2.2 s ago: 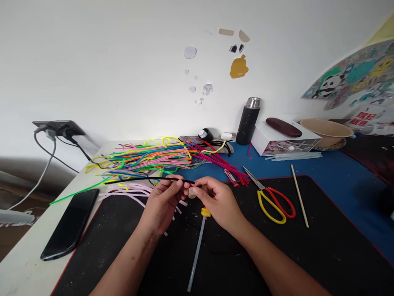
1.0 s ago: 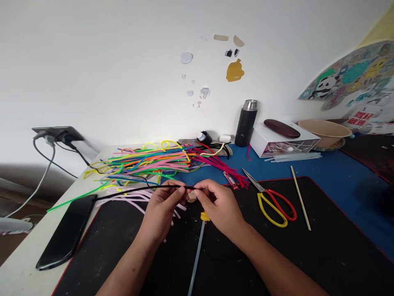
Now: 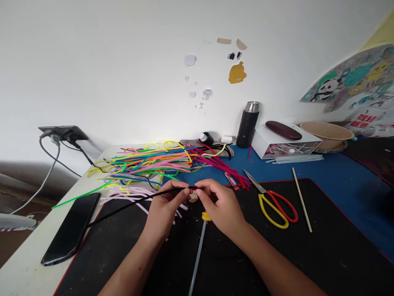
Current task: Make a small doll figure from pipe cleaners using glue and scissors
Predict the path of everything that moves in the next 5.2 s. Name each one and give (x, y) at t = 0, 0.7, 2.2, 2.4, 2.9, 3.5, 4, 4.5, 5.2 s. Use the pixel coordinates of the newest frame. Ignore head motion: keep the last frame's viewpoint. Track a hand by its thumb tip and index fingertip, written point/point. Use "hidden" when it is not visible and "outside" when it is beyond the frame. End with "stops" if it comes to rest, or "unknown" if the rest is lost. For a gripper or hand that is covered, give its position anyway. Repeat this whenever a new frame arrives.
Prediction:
black pipe cleaner: (144, 200) (143, 203) (160, 203) (160, 201) (158, 200) (155, 205) (157, 205) (158, 205) (157, 198)
left hand: (190, 189)/(188, 189) (195, 191)/(190, 190) (184, 197)/(186, 198) (178, 190)/(179, 197) (178, 190)/(178, 195) (178, 193)/(178, 200) (177, 194)/(178, 201) (178, 194)/(178, 201) (175, 184)/(173, 190)
right hand: (199, 190)/(196, 187) (200, 191)/(197, 193) (202, 192)/(197, 192) (205, 185)/(201, 186) (205, 184)/(201, 185) (204, 187)/(200, 187) stops

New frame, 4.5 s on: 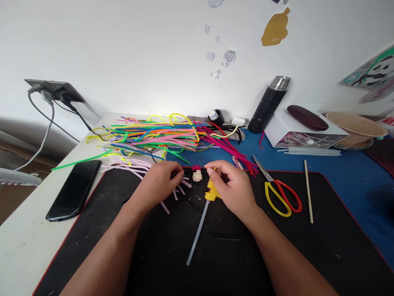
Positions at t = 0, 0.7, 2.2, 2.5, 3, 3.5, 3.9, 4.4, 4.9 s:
black pipe cleaner: (160, 180) (160, 174) (165, 172) (165, 170) (166, 172) (168, 171) (168, 173) (171, 174) (172, 174)
left hand: (182, 172)/(181, 178) (181, 161)/(178, 167) (183, 161)/(183, 166) (182, 161)/(183, 166) (184, 161)/(183, 165) (185, 163)/(186, 168) (185, 163)/(185, 168) (186, 166)/(187, 169) (189, 168)/(190, 171)
right hand: (210, 170)/(205, 171) (211, 169)/(206, 170) (221, 163)/(215, 162) (228, 182)/(223, 177) (238, 195)/(232, 190) (279, 197)/(277, 187) (281, 199)/(276, 189) (279, 196)/(275, 189) (221, 202)/(220, 183)

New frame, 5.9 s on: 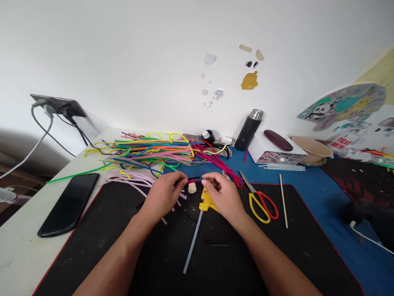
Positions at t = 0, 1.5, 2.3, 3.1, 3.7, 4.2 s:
black pipe cleaner: (167, 184) (157, 173) (164, 173) (167, 174) (169, 166) (164, 162)
left hand: (185, 180)/(186, 184) (197, 180)/(195, 181) (201, 182)/(196, 186) (202, 183)/(197, 191) (198, 181)/(193, 189) (195, 179)/(190, 187)
right hand: (204, 181)/(202, 179) (203, 182)/(201, 186) (204, 183)/(203, 185) (205, 184)/(202, 188) stops

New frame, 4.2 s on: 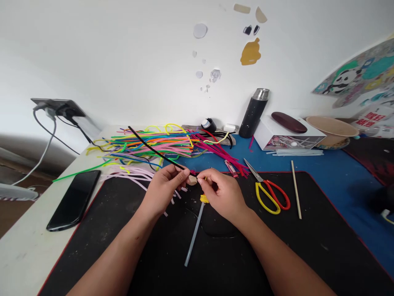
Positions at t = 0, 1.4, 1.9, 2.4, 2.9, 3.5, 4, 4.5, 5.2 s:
black pipe cleaner: (158, 154) (163, 153) (171, 146) (183, 142) (192, 138) (153, 154) (150, 154) (146, 158) (150, 183)
left hand: (192, 169)/(188, 179) (194, 171)/(189, 181) (197, 173)/(189, 181) (197, 175)/(191, 181) (196, 177)/(192, 182) (196, 174)/(191, 179) (198, 175)/(193, 179) (198, 176)/(194, 178) (196, 180)/(197, 181)
right hand: (202, 179)/(199, 181) (204, 182)/(200, 185) (204, 183)/(200, 186) (202, 186)/(200, 190) (200, 187)/(198, 191) (203, 177)/(203, 179) (201, 179)/(202, 180) (201, 178)/(203, 180) (205, 181)/(205, 184)

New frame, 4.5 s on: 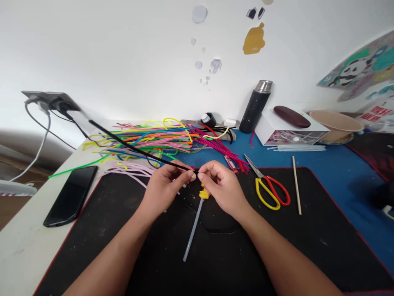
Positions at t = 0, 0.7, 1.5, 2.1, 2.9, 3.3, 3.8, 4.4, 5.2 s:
black pipe cleaner: (142, 153) (147, 179) (157, 148) (149, 160) (186, 142) (175, 127) (165, 137) (155, 148) (152, 148)

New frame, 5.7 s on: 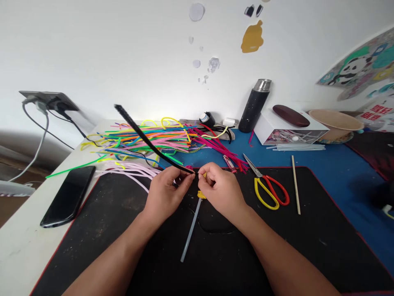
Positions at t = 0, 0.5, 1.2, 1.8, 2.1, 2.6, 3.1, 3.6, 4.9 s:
black pipe cleaner: (153, 147) (176, 133) (166, 212) (223, 220) (253, 193) (161, 126) (155, 131) stops
right hand: (202, 176)/(201, 178) (200, 176)/(199, 178) (199, 174)/(199, 176) (197, 177)/(198, 178) (198, 180)/(198, 179) (194, 173)/(196, 176) stops

